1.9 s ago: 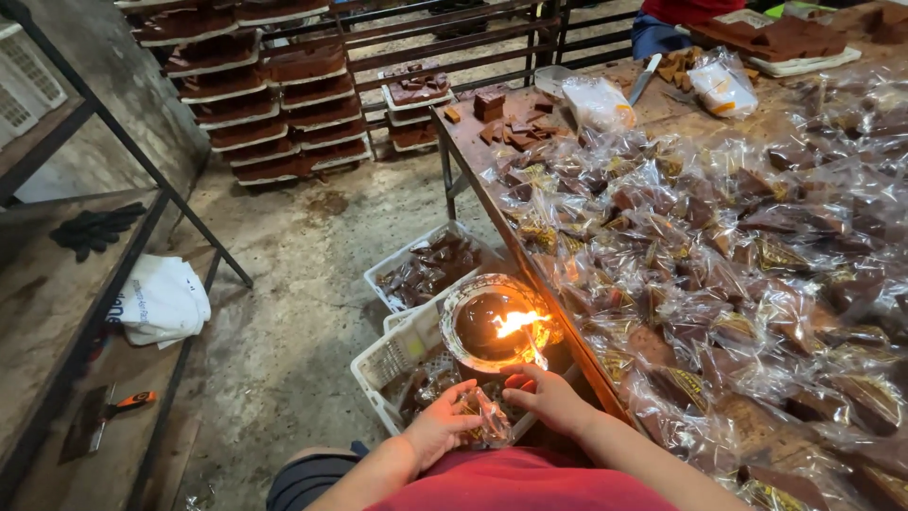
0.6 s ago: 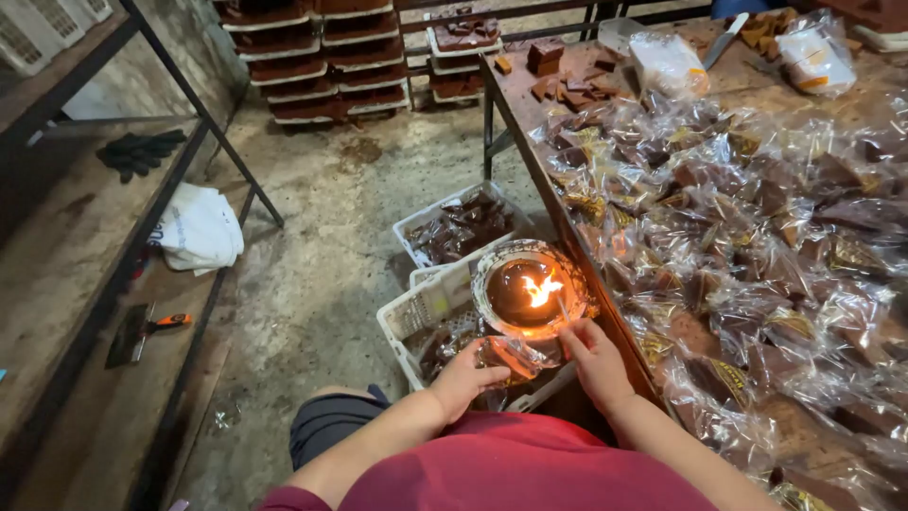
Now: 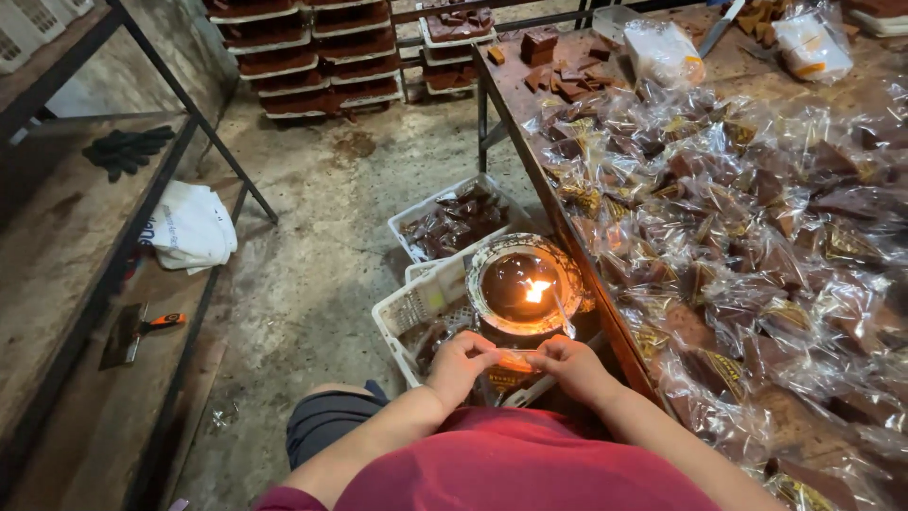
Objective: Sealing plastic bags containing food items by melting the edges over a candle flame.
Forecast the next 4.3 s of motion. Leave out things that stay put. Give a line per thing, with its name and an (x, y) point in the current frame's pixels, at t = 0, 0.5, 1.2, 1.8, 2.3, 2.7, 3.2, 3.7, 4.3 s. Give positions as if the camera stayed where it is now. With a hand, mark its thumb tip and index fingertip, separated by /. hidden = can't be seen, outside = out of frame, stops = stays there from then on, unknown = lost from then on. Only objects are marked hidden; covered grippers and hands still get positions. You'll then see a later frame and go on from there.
clear bag of brown food with gold label: (512, 369) (518, 374) (525, 347) (517, 374) hidden hidden hidden hidden hidden
clear bag of brown food with gold label: (645, 338) (645, 338) (645, 338) (645, 338) (659, 315) (671, 297) (509, 357) (524, 374) (511, 370)
left hand: (502, 353)/(496, 352) (527, 389)/(531, 375) (533, 322)/(541, 345) (522, 367)/(514, 338) (492, 358)/(471, 350) (503, 361)/(498, 350) (512, 367)/(501, 345) (516, 370)/(512, 367) (504, 352)/(496, 346)
right hand: (528, 359)/(536, 366) (535, 350)/(524, 333) (577, 313)/(560, 317) (523, 369)/(528, 382) (621, 311)/(647, 311) (634, 296)/(660, 287) (529, 358)/(532, 355) (544, 338)/(556, 304) (533, 355)/(540, 366)

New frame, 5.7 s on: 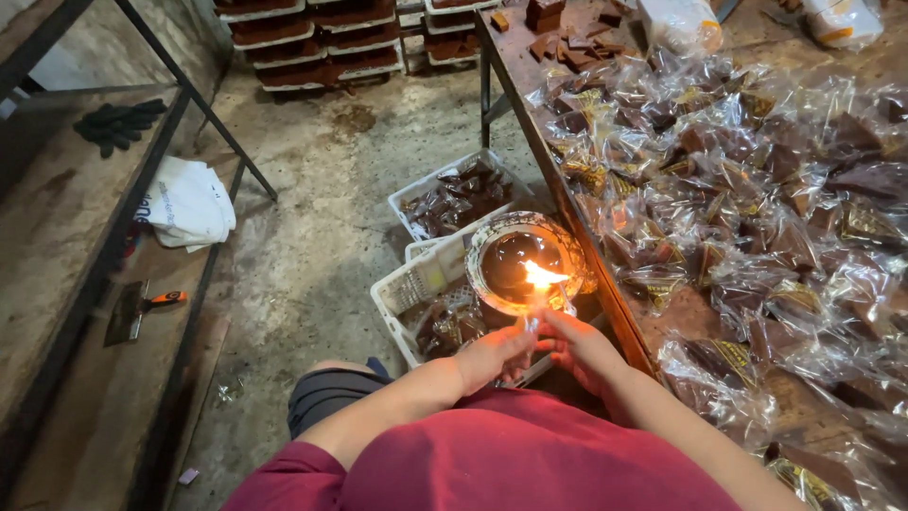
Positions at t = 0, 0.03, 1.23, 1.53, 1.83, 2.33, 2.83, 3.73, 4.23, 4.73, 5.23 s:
clear bag of brown food with gold label: (653, 282) (653, 282) (655, 264) (511, 346) (518, 349) (510, 346) (516, 346) (521, 321) (518, 366) hidden hidden
left hand: (534, 332)/(533, 348) (535, 342)/(532, 350) (498, 341)/(494, 329) (512, 355)/(512, 332) (513, 346)/(511, 341) (502, 326)/(497, 327) (532, 378)/(522, 351) (533, 320)/(537, 334) (520, 354)/(515, 323) (390, 389)/(387, 381) (381, 369)/(379, 374)
right hand: (542, 309)/(533, 316) (540, 311)/(533, 318) (637, 275)/(646, 266) (521, 348)/(529, 301) (547, 318)/(569, 284) (537, 333)/(536, 334) (552, 312)/(551, 297) (553, 299)/(545, 301) (527, 344)/(540, 364) (621, 284)/(638, 265) (602, 320)/(631, 290)

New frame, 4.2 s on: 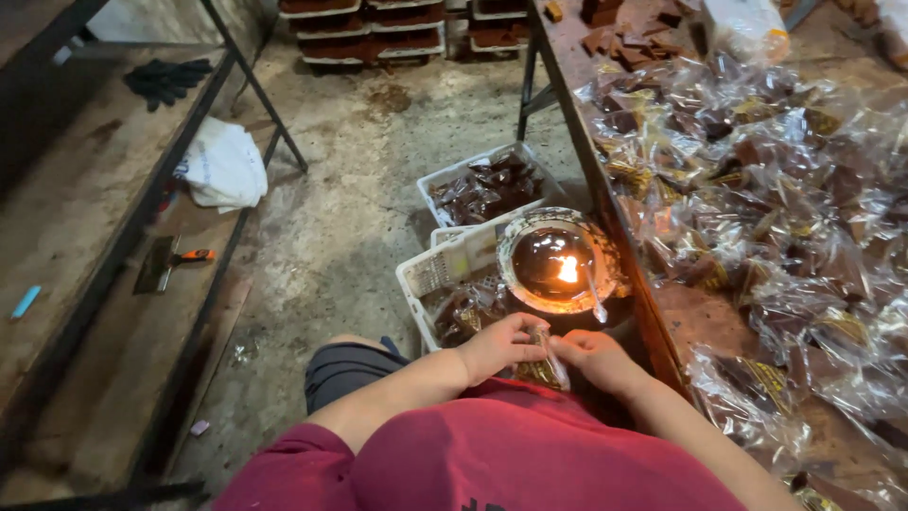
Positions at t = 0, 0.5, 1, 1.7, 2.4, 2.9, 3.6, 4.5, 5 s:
clear bag of brown food with gold label: hidden hidden hidden hidden hidden (654, 295) (520, 333) (518, 344) (533, 345)
left hand: (544, 351)/(541, 320) (405, 370)/(403, 363) (399, 350)/(396, 355) (389, 341)/(391, 349) (389, 349)/(391, 356) (460, 308)/(462, 302) (510, 335)/(506, 317) (512, 327)/(511, 325) (551, 375)/(534, 343)
right hand: (551, 342)/(562, 364) (657, 293)/(676, 276) (630, 327)/(663, 300) (638, 329)/(672, 307) (689, 287)/(738, 261) (629, 294)/(644, 298) (572, 311)/(575, 315) (540, 345)/(545, 343) (589, 302)/(583, 297)

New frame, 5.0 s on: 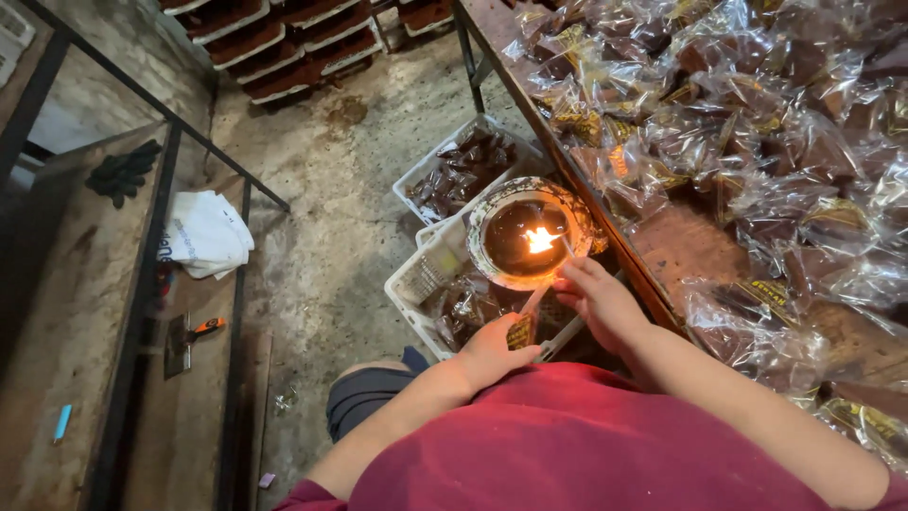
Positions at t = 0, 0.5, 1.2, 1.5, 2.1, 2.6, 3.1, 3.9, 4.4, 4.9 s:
clear bag of brown food with gold label: (524, 324) (533, 307) (523, 312) (511, 328) hidden hidden hidden hidden hidden hidden
clear bag of brown food with gold label: hidden hidden hidden hidden hidden hidden (745, 221) (490, 323) (511, 336) (508, 341)
left hand: (546, 350)/(526, 319) (539, 321)/(543, 324) (519, 320)/(515, 308) (506, 314)/(505, 313) (489, 328)/(491, 322) (484, 334)/(487, 327) (489, 336)/(492, 330) (492, 333)/(494, 316) (509, 336)/(510, 326) (502, 322)/(500, 318)
right hand: (560, 267)/(556, 262) (592, 246)/(585, 251) (535, 293)/(538, 302) (546, 297)/(551, 294) (687, 245)/(725, 217) (721, 226)/(766, 207) (710, 247)/(744, 208) (542, 307)/(548, 304) (527, 317)/(528, 270) (531, 313)/(537, 323)

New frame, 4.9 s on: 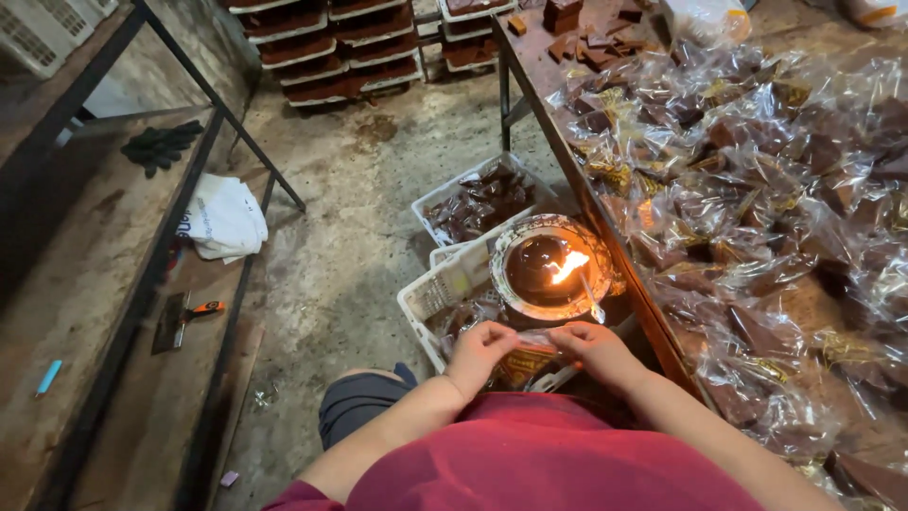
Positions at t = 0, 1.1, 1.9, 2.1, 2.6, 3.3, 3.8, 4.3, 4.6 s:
clear bag of brown food with gold label: (522, 359) (546, 320) (491, 340) hidden hidden hidden hidden hidden hidden
clear bag of brown food with gold label: hidden hidden hidden (668, 283) (685, 272) (526, 345) (524, 363) (537, 350) (535, 350)
left hand: (520, 340)/(517, 337) (552, 314)/(558, 330) (496, 327)/(472, 321) (501, 340)/(487, 327) (511, 350)/(508, 340) (526, 361)/(523, 325) (514, 341)/(538, 335) (524, 355)/(523, 339) (516, 340)/(521, 344)
right hand: (549, 336)/(553, 347) (584, 296)/(577, 303) (638, 279)/(651, 269) (666, 301)/(678, 266) (685, 270)/(685, 268) (562, 323)/(563, 312) (548, 356)/(543, 352) (556, 330)/(564, 290) (555, 337)/(554, 324)

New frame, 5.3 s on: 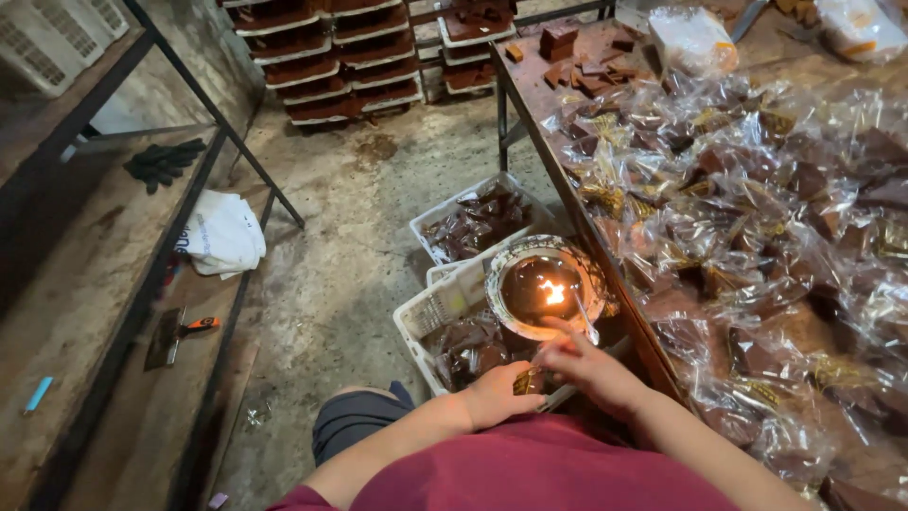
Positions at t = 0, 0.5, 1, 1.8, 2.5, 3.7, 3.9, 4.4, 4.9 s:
clear bag of brown food with gold label: (531, 379) (535, 333) (549, 360) hidden hidden hidden hidden hidden hidden
clear bag of brown food with gold label: hidden hidden hidden (667, 306) (524, 366) (533, 386) (534, 379) (534, 359) (545, 345)
left hand: (542, 400)/(539, 377) (538, 337)/(549, 351) (545, 371)/(543, 357) (508, 365)/(500, 360) (520, 377)/(516, 359) (544, 402)/(538, 365) (546, 409)/(537, 378) (536, 377)/(540, 365) (547, 356)/(547, 358)
right hand: (550, 354)/(544, 332) (595, 308)/(586, 304) (554, 333)/(553, 346) (661, 316)/(675, 302) (561, 341)/(563, 345) (541, 356)/(548, 372) (565, 330)/(563, 339) (604, 308)/(598, 312) (576, 325)/(570, 327)

